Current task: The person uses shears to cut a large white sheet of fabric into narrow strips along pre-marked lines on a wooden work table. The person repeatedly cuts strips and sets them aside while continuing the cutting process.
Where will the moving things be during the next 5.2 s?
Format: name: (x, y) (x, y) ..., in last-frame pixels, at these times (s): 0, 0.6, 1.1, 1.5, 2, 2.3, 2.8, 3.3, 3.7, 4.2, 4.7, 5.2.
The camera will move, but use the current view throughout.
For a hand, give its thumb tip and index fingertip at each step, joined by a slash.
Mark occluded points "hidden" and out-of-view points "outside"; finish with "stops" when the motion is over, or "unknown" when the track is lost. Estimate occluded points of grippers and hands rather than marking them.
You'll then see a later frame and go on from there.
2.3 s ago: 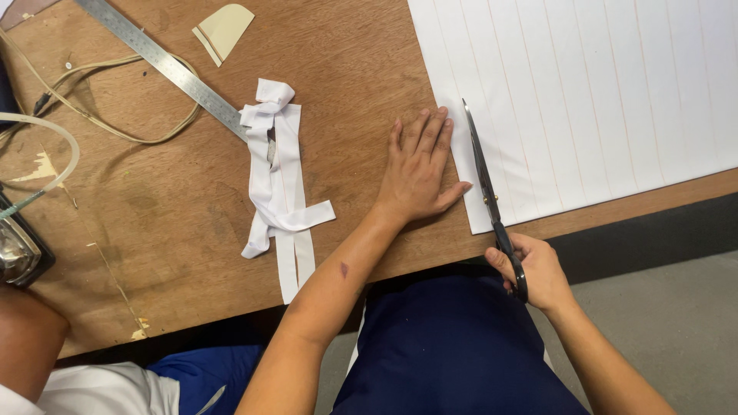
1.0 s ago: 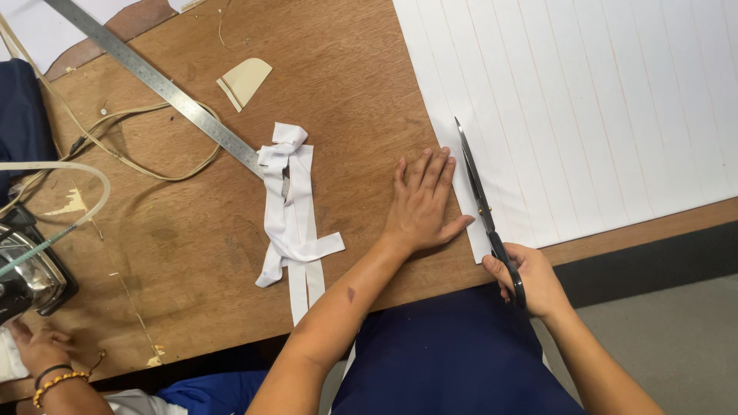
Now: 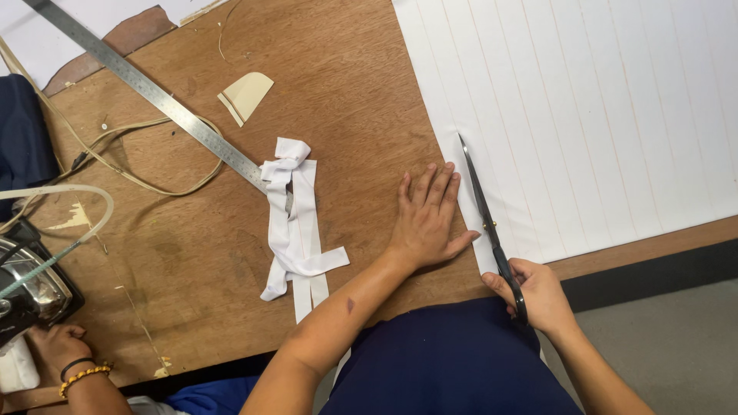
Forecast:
black tailor's shears: (489, 227) (484, 211) (482, 203) (481, 202) (483, 199) (476, 182) (472, 180) (470, 180) (465, 156) (461, 149) (461, 151) (458, 135)
left hand: (476, 234)/(452, 175) (445, 141)/(428, 93) (446, 141)/(428, 93) (444, 142)/(427, 93) (444, 141)/(423, 91) (444, 143)/(423, 92) stops
right hand: (484, 275)/(503, 294) (482, 256)/(490, 269) (478, 249)/(500, 269) (474, 252)/(503, 270) (483, 246)/(491, 256) (472, 227)/(480, 238) (467, 225)/(481, 243) (465, 227)/(484, 246) (460, 199)/(473, 220) (454, 194)/(471, 216) (451, 198)/(477, 219) (454, 176)/(469, 200)

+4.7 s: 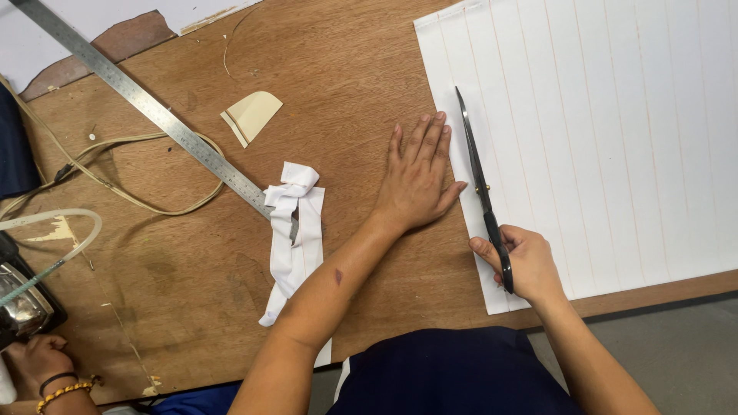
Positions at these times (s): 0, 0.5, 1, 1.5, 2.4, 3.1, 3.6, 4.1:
black tailor's shears: (482, 190) (481, 175) (478, 160) (476, 164) (470, 139) (469, 138) (471, 128) (467, 113)
left hand: (463, 184)/(444, 128) (465, 185)/(446, 128) (465, 185)/(444, 128) (465, 186)/(444, 129) (434, 83)/(422, 34) (434, 83)/(423, 36) (435, 82)/(423, 33) (435, 80)/(423, 30)
right hand: (468, 240)/(493, 262) (475, 221)/(486, 242) (470, 207)/(481, 228) (463, 212)/(486, 234) (461, 182)/(478, 209) (454, 186)/(485, 210) (464, 174)/(479, 199) (455, 158)/(472, 183)

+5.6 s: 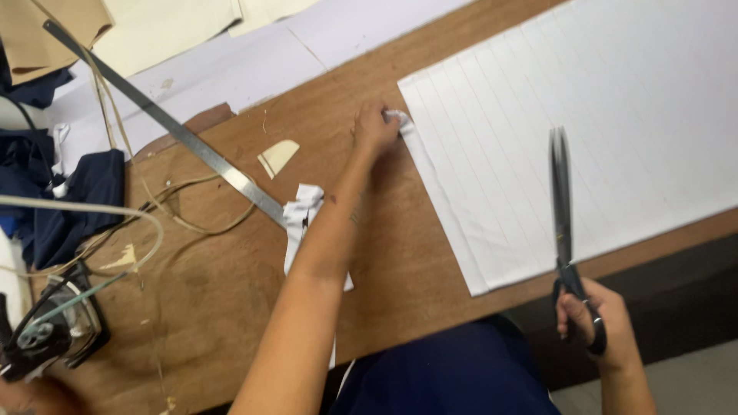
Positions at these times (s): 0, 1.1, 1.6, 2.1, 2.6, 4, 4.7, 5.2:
black tailor's shears: (565, 244) (586, 257) (600, 266) (614, 260) outside outside outside outside
narrow white fabric strip: (443, 203) (269, 227) (272, 245) (272, 245) (272, 245) (272, 245) hidden hidden
left hand: (398, 117)/(387, 108) (237, 172)/(227, 159) outside (510, 285)/(514, 258) (470, 313)/(468, 272) outside outside outside
right hand: (567, 300)/(561, 307) (581, 304)/(571, 314) (584, 311)/(581, 325) (595, 296)/(603, 315) outside outside outside outside

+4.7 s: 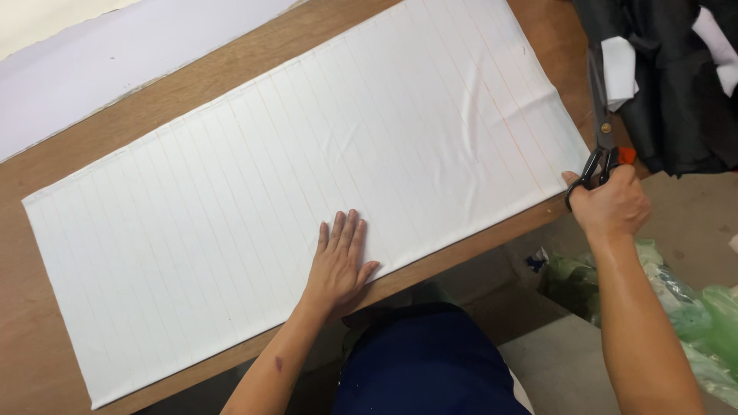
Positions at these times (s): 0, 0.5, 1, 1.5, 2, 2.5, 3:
black tailor's shears: (604, 129) (598, 145) outside outside outside stops
left hand: (377, 262)/(357, 221) (404, 276)/(394, 232) (446, 202)/(421, 164) (523, 121)/(487, 85) (552, 119)/(536, 76) (557, 103)/(546, 62) (492, 12)/outside
right hand: (567, 181)/(612, 189) (562, 186)/(602, 191) (707, 77)/outside outside (570, 157)/(573, 104) (571, 188)/(568, 134) (580, 193)/(574, 140)

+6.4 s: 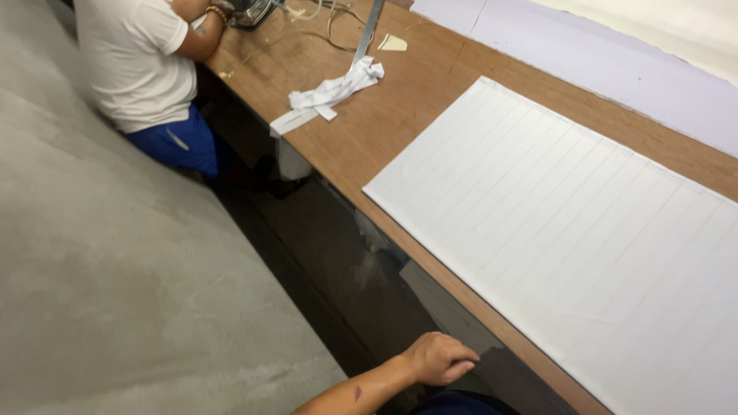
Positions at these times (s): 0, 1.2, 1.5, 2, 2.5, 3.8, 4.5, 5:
black tailor's shears: hidden (377, 242) (320, 282) (333, 228) (335, 223) (329, 222) (332, 221) (343, 215)
left hand: (469, 366)/(473, 360) (351, 147)/(364, 137) (355, 154)/(365, 146) (362, 150)/(366, 143) stops
right hand: (687, 379)/(710, 347) (317, 206)/(333, 229) (277, 249)/(281, 272) (294, 204)/(290, 222) (294, 201)/(289, 218) (291, 198)/(282, 214) (295, 197)/(289, 214) (307, 192)/(299, 206)

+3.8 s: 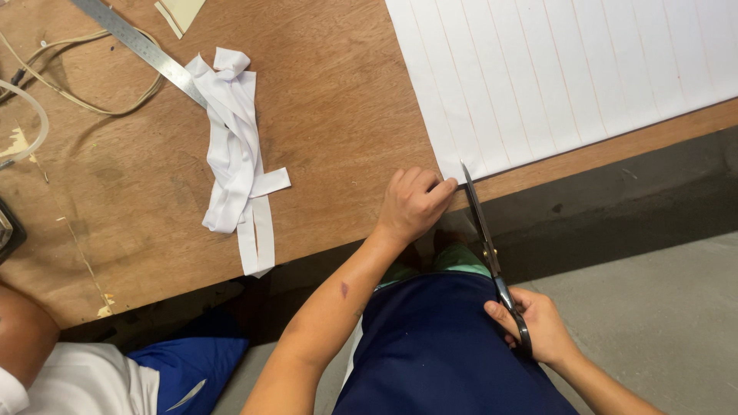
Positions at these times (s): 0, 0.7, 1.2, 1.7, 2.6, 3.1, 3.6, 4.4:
black tailor's shears: (491, 255) (490, 249) (485, 232) (485, 232) (481, 207) (480, 206) (476, 209) (474, 208)
right hand: (485, 305)/(497, 320) (488, 299)/(501, 310) (483, 281)/(493, 295) (478, 281)/(492, 297) (481, 255)/(489, 269) (477, 251)/(488, 266) (474, 253)/(483, 269) (477, 255)/(487, 272)

